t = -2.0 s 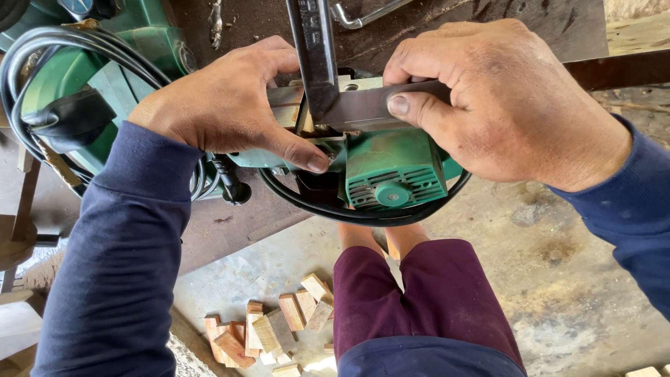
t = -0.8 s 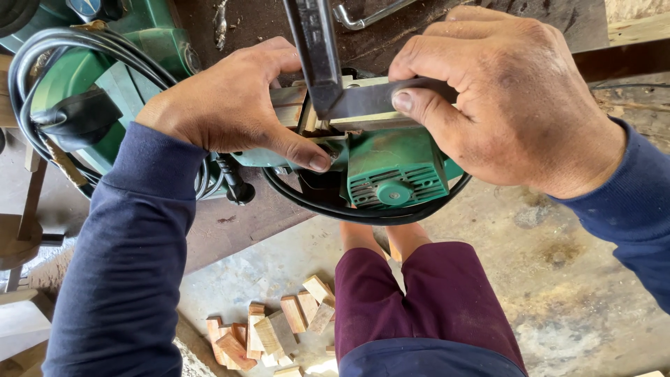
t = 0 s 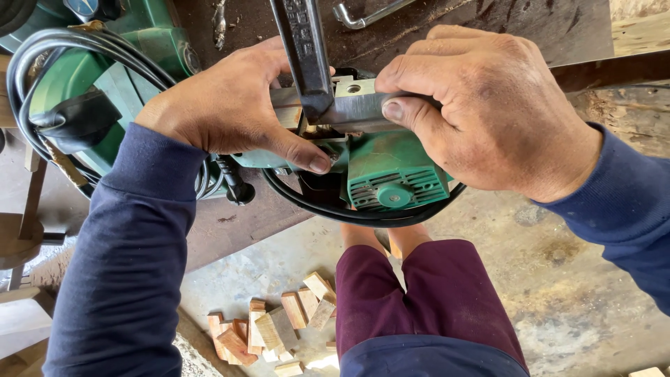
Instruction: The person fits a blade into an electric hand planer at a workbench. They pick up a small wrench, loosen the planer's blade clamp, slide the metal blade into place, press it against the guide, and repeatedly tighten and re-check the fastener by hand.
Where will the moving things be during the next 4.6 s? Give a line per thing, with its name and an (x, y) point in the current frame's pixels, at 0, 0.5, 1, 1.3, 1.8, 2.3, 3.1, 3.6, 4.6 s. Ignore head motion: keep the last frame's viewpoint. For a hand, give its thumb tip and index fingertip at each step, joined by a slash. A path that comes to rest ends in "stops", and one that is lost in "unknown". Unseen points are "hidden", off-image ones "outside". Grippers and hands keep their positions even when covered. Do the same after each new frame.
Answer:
try square with black handle and steel blade: (368, 109) (370, 109) (371, 110) (372, 110) (369, 107) (371, 110) (373, 110) (371, 114) (399, 63)
left hand: (320, 168)/(328, 100) (322, 168)/(326, 104) (324, 169)/(327, 102) (325, 168)/(327, 103) (323, 167)/(328, 90) (323, 172)/(332, 82) (322, 176)/(334, 90) (319, 175)/(327, 102) (319, 173)/(328, 80)
right hand: (390, 109)/(391, 96) (401, 109)/(383, 94) (405, 109)/(381, 95) (405, 108)/(383, 97) (395, 109)/(380, 93) (394, 111)/(384, 90) (401, 113)/(387, 97) (391, 114)/(386, 99) (423, 69)/(418, 46)

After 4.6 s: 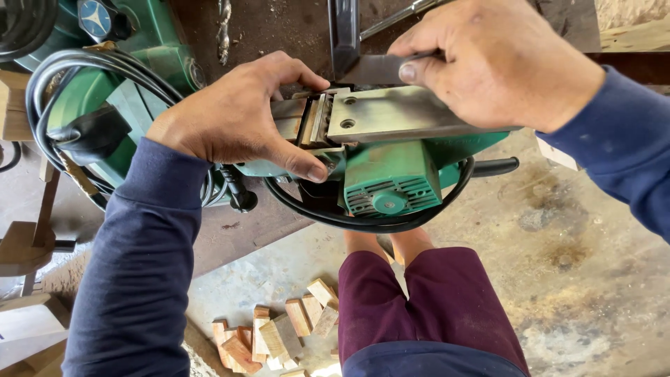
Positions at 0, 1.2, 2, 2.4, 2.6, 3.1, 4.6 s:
try square with black handle and steel blade: (387, 69) (370, 79) stops
left hand: (316, 176)/(321, 88) (319, 177)/(315, 100) (318, 178)/(316, 85) stops
right hand: (410, 73)/(405, 52) (392, 79)/(376, 65) (393, 85)/(386, 66) (390, 88)/(380, 70) (389, 88)/(380, 70) (395, 86)/(382, 71) (392, 88)/(386, 69)

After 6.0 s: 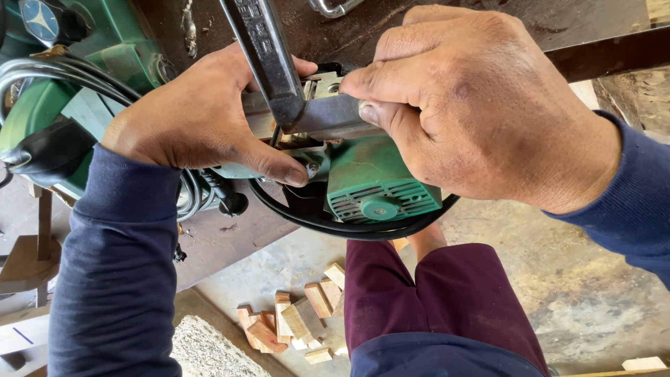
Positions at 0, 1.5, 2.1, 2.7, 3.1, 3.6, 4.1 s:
try square with black handle and steel blade: (343, 111) (342, 114) (346, 117) (360, 74) (353, 72) stops
right hand: (378, 110)/(357, 97) (380, 111)/(357, 101) (385, 112)/(360, 106) (382, 76)/(371, 54) (380, 77)/(369, 55) (384, 79)/(375, 58) (384, 74)/(372, 55)

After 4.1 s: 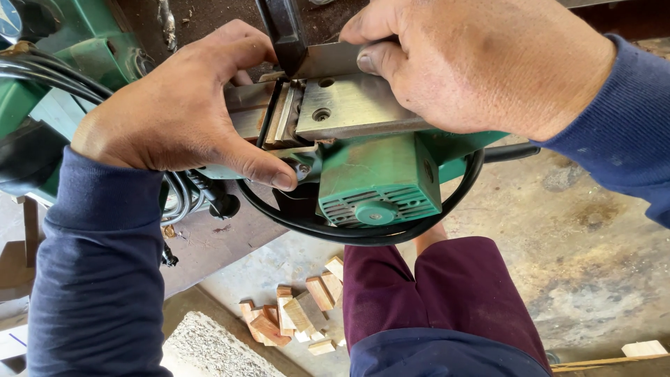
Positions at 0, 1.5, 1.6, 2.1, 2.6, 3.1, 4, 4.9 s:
try square with black handle and steel blade: (343, 58) (341, 59) (341, 57) (341, 70) (342, 103) (332, 105) stops
left hand: (283, 181)/(279, 60) (281, 180)/(276, 58) (283, 183)/(284, 63) (278, 181)/(291, 69) (278, 177)/(301, 62) (277, 182)/(312, 64) (276, 180)/(301, 67) (281, 180)/(298, 64)
right hand: (373, 61)/(360, 42) (374, 54)/(359, 41) (374, 54)/(357, 40) (371, 61)/(355, 42) (376, 103)/(356, 83) (370, 103)/(344, 84) (376, 103)/(350, 94) (375, 100)/(351, 96)

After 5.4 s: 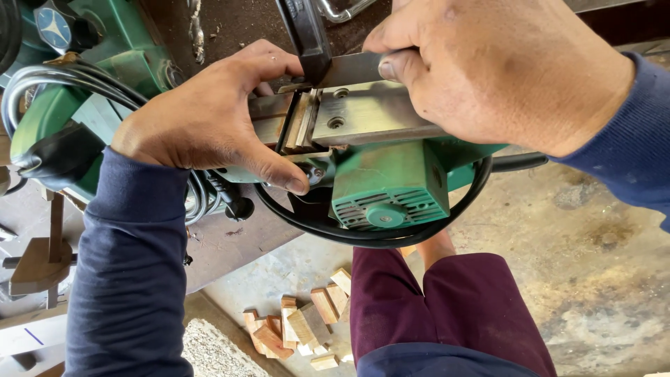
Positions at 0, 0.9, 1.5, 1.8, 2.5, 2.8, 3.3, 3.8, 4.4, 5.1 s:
try square with black handle and steel blade: (364, 68) (354, 110) (353, 113) (356, 116) (348, 71) (343, 70) (363, 111) (338, 115) (347, 121) (344, 118)
left hand: (297, 186)/(306, 81) (298, 187)/(319, 75) (300, 186)/(321, 75) (301, 187)/(319, 75) (295, 191)/(294, 81) (293, 191)/(296, 86) (298, 190)/(303, 86) (295, 190)/(320, 75) stops
right hand: (404, 59)/(379, 52) (385, 115)/(368, 93) (382, 113)/(368, 100) (382, 121)/(370, 104) (381, 70)/(367, 54) (383, 61)/(361, 51) (392, 103)/(380, 86) (367, 117)/(348, 105) (377, 113)/(359, 109) (371, 108)/(359, 103)

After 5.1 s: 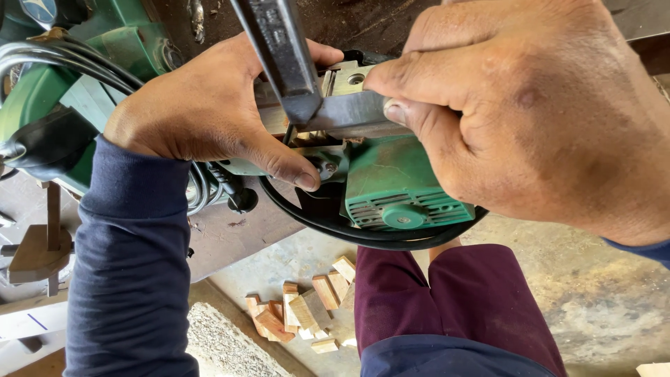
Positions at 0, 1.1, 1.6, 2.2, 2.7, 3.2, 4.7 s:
try square with black handle and steel blade: (366, 109) (381, 61) (372, 59) (367, 69) outside outside outside
left hand: (308, 182)/(332, 61) (304, 188)/(311, 67) (301, 192)/(309, 67) (302, 197)/(300, 85) (303, 195)/(305, 71) (299, 262)/(269, 106) outside
right hand: (398, 99)/(385, 92) (408, 66)/(397, 39) (405, 62)/(396, 41) (399, 74)/(393, 53) (395, 25)/outside outside (351, 7)/outside

